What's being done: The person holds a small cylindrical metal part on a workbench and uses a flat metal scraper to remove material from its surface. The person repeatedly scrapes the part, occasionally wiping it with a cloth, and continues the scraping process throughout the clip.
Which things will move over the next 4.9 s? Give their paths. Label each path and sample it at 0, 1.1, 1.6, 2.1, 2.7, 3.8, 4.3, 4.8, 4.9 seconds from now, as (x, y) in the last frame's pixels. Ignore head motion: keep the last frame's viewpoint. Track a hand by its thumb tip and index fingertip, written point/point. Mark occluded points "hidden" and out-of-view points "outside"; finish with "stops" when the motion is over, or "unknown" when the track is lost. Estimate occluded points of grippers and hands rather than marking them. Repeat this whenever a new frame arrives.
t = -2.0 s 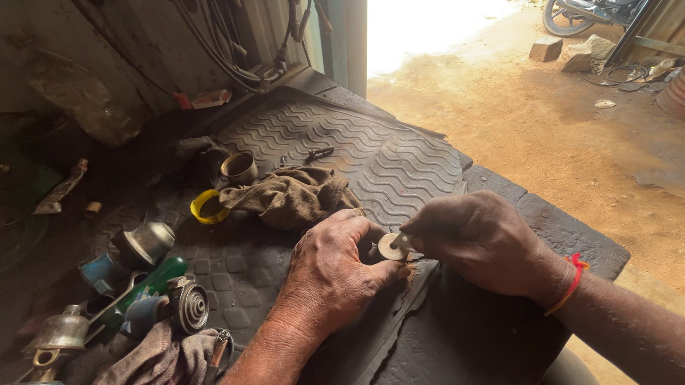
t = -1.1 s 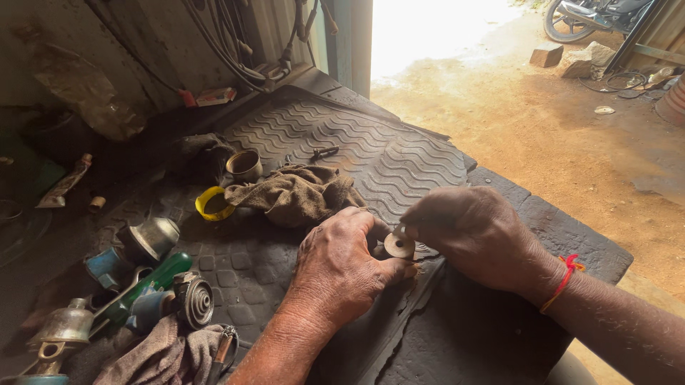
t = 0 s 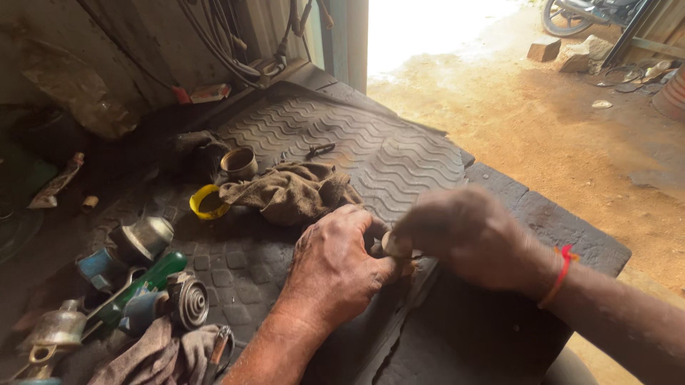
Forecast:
small cylindrical metal part: (393, 245) (386, 238) (388, 236) (390, 236) (385, 234) (386, 234) (387, 231) stops
left hand: (407, 261)/(383, 242) (394, 248)/(376, 228) (390, 249)/(389, 225) (388, 248)/(386, 224) (390, 252)/(382, 223) (383, 235)/(378, 221) (379, 235)/(381, 212) (382, 226)/(387, 213) (387, 226)/(387, 216)
right hand: (406, 238)/(395, 235) (416, 230)/(416, 223) (413, 229)/(412, 222) (411, 233)/(408, 230) (405, 236)/(407, 232) (405, 234)/(406, 230) (407, 232)/(408, 227) stops

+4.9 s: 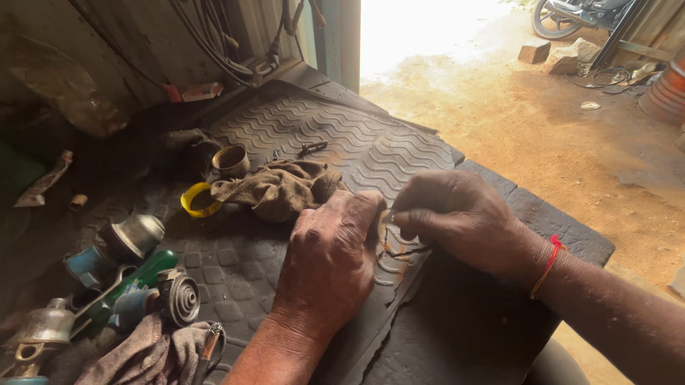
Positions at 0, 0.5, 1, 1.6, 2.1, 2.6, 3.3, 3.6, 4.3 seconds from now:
flat metal scraper blade: (391, 217) (405, 188) (403, 201) (399, 220) (400, 241) (397, 238) (395, 248) (397, 239) (393, 238)
left hand: (376, 219)/(377, 209) (357, 214)/(381, 189) (382, 245)/(370, 208) (388, 254)/(369, 219) stops
right hand: (399, 221)/(396, 218) (414, 189)/(415, 186) (416, 200)/(412, 197) (414, 220)/(417, 216) (410, 238)/(413, 235) (411, 242)/(405, 237) (412, 246)/(403, 239) (410, 246)/(405, 240) (405, 249)/(400, 242)

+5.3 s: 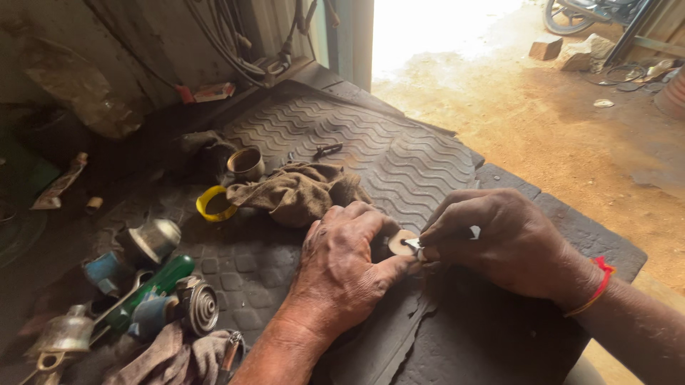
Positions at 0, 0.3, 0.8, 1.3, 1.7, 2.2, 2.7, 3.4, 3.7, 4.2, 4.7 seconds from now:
right hand: (436, 252)/(427, 244) (434, 254)/(424, 246) (431, 251)/(425, 245) (432, 259)/(424, 251) (434, 257)/(424, 248) (432, 265)/(429, 257) (440, 257)/(431, 251) (437, 253)/(429, 246) (436, 252)/(432, 247) (434, 262)/(434, 257) (436, 253)/(433, 253)

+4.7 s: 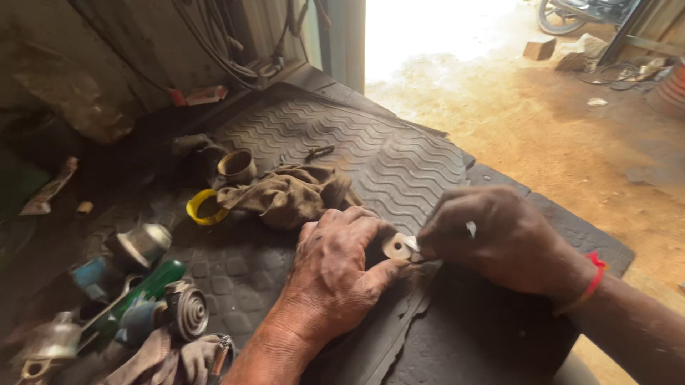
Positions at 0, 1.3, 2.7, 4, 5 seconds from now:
small cylindrical metal part: (395, 248) (372, 236) (387, 249) stops
flat metal scraper blade: (413, 245) (421, 209) (412, 221) (412, 239) (410, 237)
left hand: (408, 268)/(389, 240) (375, 252)/(383, 208) (410, 274)/(376, 244) (413, 269)/(384, 240) (407, 270)/(390, 234)
right hand: (426, 257)/(424, 256) (429, 213)/(430, 208) (432, 225)/(425, 220) (420, 243)/(416, 239) (421, 243)/(415, 239)

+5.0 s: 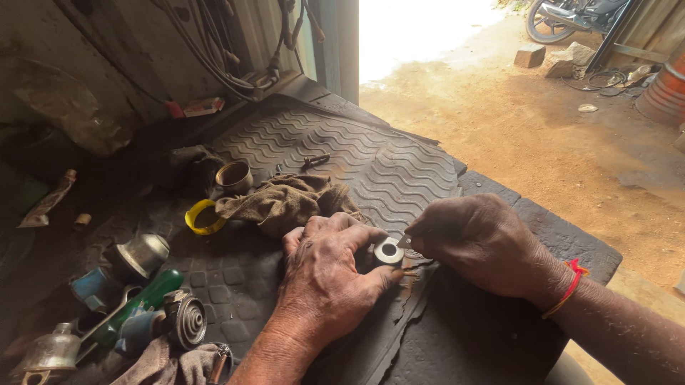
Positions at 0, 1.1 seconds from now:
left hand: (403, 275)/(387, 238) (409, 274)/(376, 252)

